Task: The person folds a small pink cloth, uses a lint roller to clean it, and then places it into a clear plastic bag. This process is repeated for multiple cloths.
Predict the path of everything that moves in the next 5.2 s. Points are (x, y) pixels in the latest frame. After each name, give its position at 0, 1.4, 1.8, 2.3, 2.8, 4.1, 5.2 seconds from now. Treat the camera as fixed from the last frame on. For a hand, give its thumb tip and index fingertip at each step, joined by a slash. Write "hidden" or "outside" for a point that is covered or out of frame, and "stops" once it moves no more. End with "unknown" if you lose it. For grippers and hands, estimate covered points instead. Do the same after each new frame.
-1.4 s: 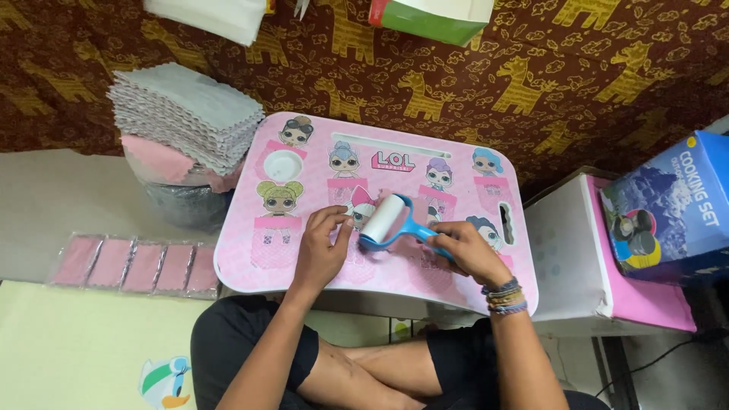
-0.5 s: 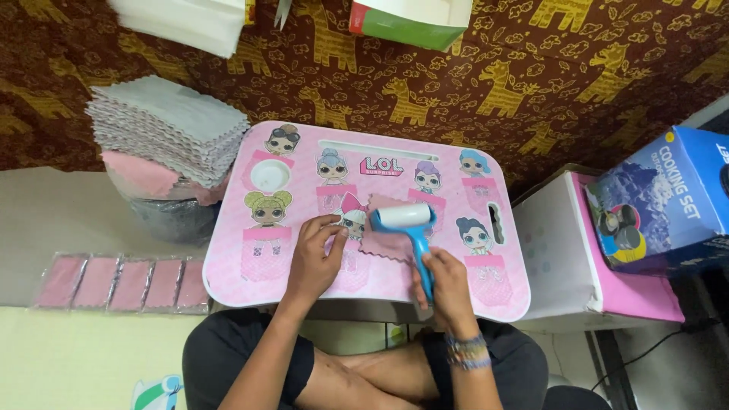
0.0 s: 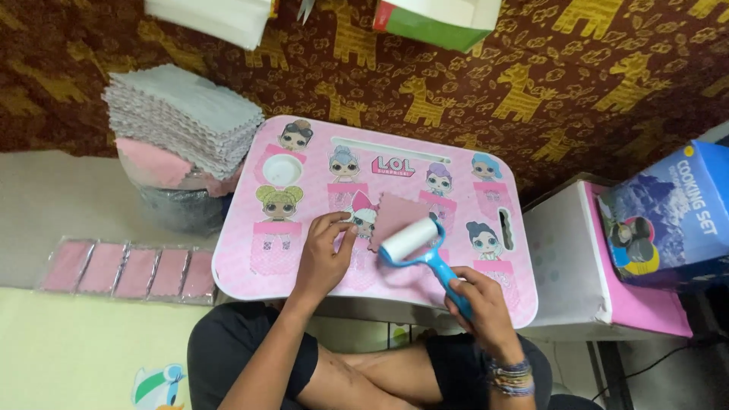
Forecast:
blue lint roller: (424, 253) (417, 226) (413, 222) (419, 252) (425, 209) (449, 30) (448, 63)
small pink cloth with zigzag edges: (399, 222) (399, 222) (399, 222) (399, 222) (399, 222) (399, 222) (414, 276)
left hand: (354, 230)/(356, 230) (351, 227)/(349, 216) (355, 229)/(350, 216) (357, 232)/(355, 219) (354, 233)/(351, 219) (355, 231)/(350, 218) (388, 306)/(396, 270)
right hand: (451, 278)/(438, 274) (441, 254)/(428, 248) (415, 249)/(409, 249) (419, 277)/(412, 278) (426, 233)/(418, 236) (467, 39)/(426, 61) (431, 299)/(421, 289)

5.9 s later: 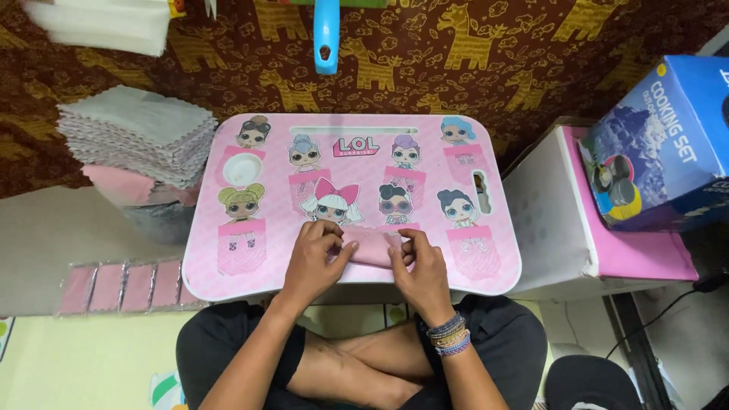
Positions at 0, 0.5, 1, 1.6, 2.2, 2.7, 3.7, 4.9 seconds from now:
blue lint roller: (327, 25) (327, 25) (327, 25) (327, 25) (327, 25) (327, 25) (327, 25) outside
small pink cloth with zigzag edges: (370, 246) (370, 245) (370, 246) (365, 228) (365, 230) (365, 233) (363, 232) (365, 219)
left hand: (354, 246)/(340, 254) (355, 245)/(341, 256) (354, 244)/(338, 257) (351, 240)/(336, 234) (343, 237)/(335, 242) (354, 245)/(339, 236) (352, 251)/(334, 245) (343, 246)/(335, 231)
right hand: (393, 251)/(398, 235) (395, 250)/(399, 233) (395, 249)/(398, 235) (378, 216)/(377, 205) (370, 225)/(373, 200) (376, 226)/(381, 223) (374, 226)/(379, 205) outside/(307, 1)

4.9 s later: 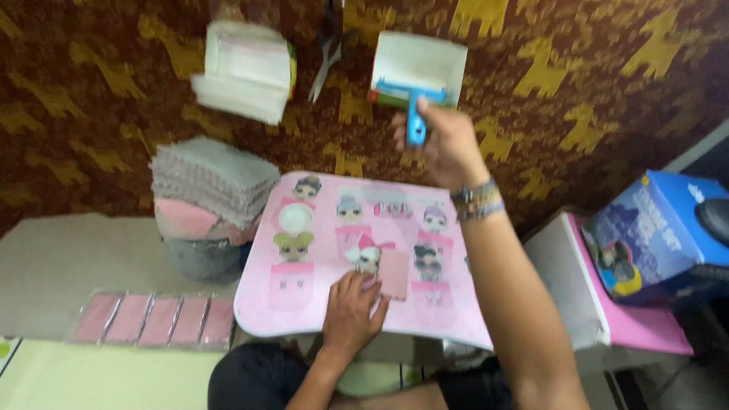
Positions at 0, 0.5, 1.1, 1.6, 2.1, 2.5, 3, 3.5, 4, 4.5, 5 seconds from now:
blue lint roller: (415, 102) (456, 211) (410, 291) (407, 256) (417, 272) (399, 266) (413, 268) (429, 306) (404, 292) (416, 308) (434, 277)
left hand: (386, 298)/(379, 284) (378, 298)/(374, 292) (355, 287)/(355, 280) (357, 282)/(355, 271) (357, 281)/(355, 270) (358, 280)/(357, 271) (356, 283)/(357, 276) (354, 285)/(357, 280) (355, 284)/(357, 276) (354, 285)/(357, 278) (374, 297)/(367, 284)
right hand: (423, 100)/(407, 110) (459, 266)/(450, 240) (415, 319)/(419, 290) (427, 273)/(419, 254) (444, 274)/(422, 259) (421, 261)/(400, 254) (431, 293)/(420, 266) (454, 337)/(439, 310) (438, 310)/(414, 290) (454, 337)/(431, 310) (460, 313)/(446, 281)

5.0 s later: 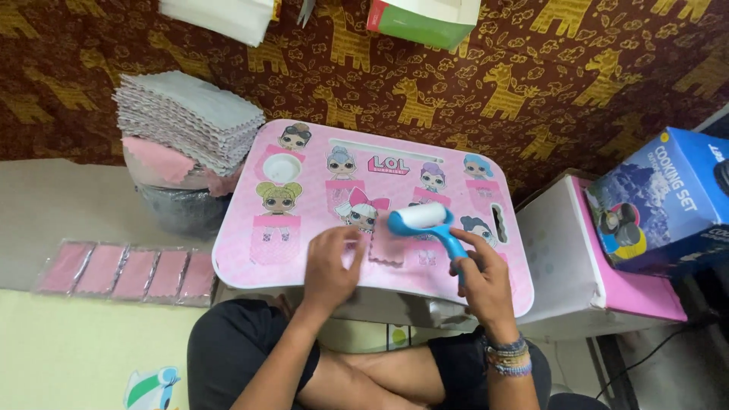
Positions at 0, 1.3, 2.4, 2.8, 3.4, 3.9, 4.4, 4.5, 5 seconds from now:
blue lint roller: (433, 228) (413, 231) (528, 128) outside (432, 19) (433, 26) stops
left hand: (367, 246)/(361, 234) (351, 239)/(357, 232) (348, 238)/(351, 232) unknown
right hand: (459, 263)/(446, 232) (428, 256)/(422, 235) (545, 146)/(549, 129) (440, 49)/(459, 13) (458, 21)/(449, 3) (455, 166)/(467, 146) (456, 246)/(461, 228) stops

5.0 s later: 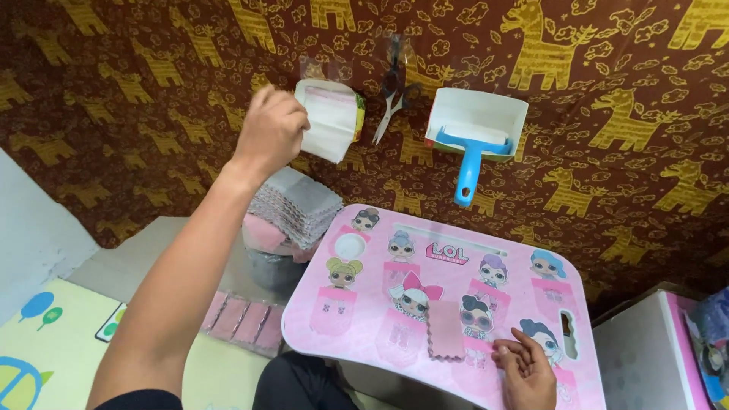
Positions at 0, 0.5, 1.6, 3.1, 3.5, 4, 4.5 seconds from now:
small pink cloth with zigzag edges: (445, 329) (445, 329) (445, 329) (468, 390) (467, 374) (514, 314) (472, 361)
clear plastic bag: hidden (350, 273) (402, 303) outside (396, 395) (417, 333) (441, 332)
left hand: (301, 123)/(307, 130) (336, 272)/(336, 276) (367, 298)/(367, 287) (366, 386)/(374, 378) (385, 386)/(388, 368) (392, 316)/(397, 320) (408, 334)/(416, 331)
right hand: (503, 352)/(512, 333) (470, 288)/(431, 261) (436, 291)/(441, 279) (469, 405)/(487, 400) (469, 381)/(484, 369) (515, 317)/(530, 317) (503, 350)/(480, 338)

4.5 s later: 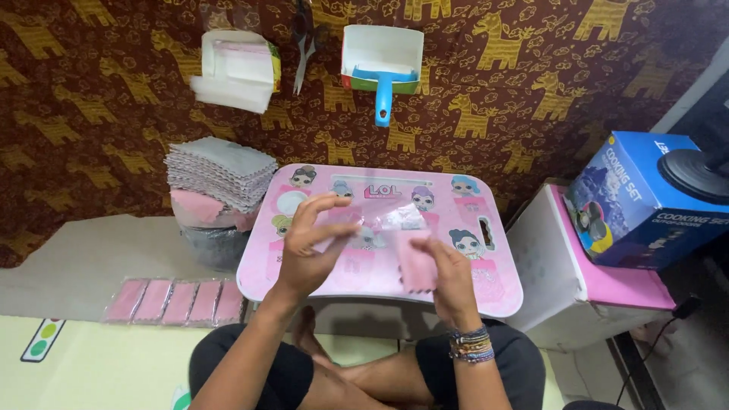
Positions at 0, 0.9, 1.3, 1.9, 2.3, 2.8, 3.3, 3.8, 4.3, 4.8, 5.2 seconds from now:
small pink cloth with zigzag edges: (416, 261) (412, 221) (442, 206) (426, 183) (399, 199) (398, 218) (396, 220) (381, 226) (368, 226) (366, 226) (355, 219)
clear plastic bag: (382, 222) (373, 212) (392, 207) (377, 205) (368, 213) (372, 222) (376, 228) (383, 233) (380, 229) (381, 227) (365, 220)
left hand: (355, 231)/(362, 227) (368, 216)/(363, 203) (376, 211)/(379, 204) (368, 206)/(373, 198) (353, 205)/(361, 199) (360, 212)/(370, 205) (363, 216)/(375, 209) (366, 223)/(376, 221) (366, 205)/(383, 214) (370, 205)/(382, 214) (355, 203)/(366, 199)
right hand: (436, 240)/(418, 238) (409, 216)/(406, 213) (444, 205)/(436, 199) (422, 196)/(429, 181) (406, 206)/(407, 192) (408, 218)/(407, 206) (404, 217)/(406, 205) (396, 224)/(398, 222) (388, 224)/(392, 221) (382, 229)/(388, 219) (409, 214)/(425, 202)

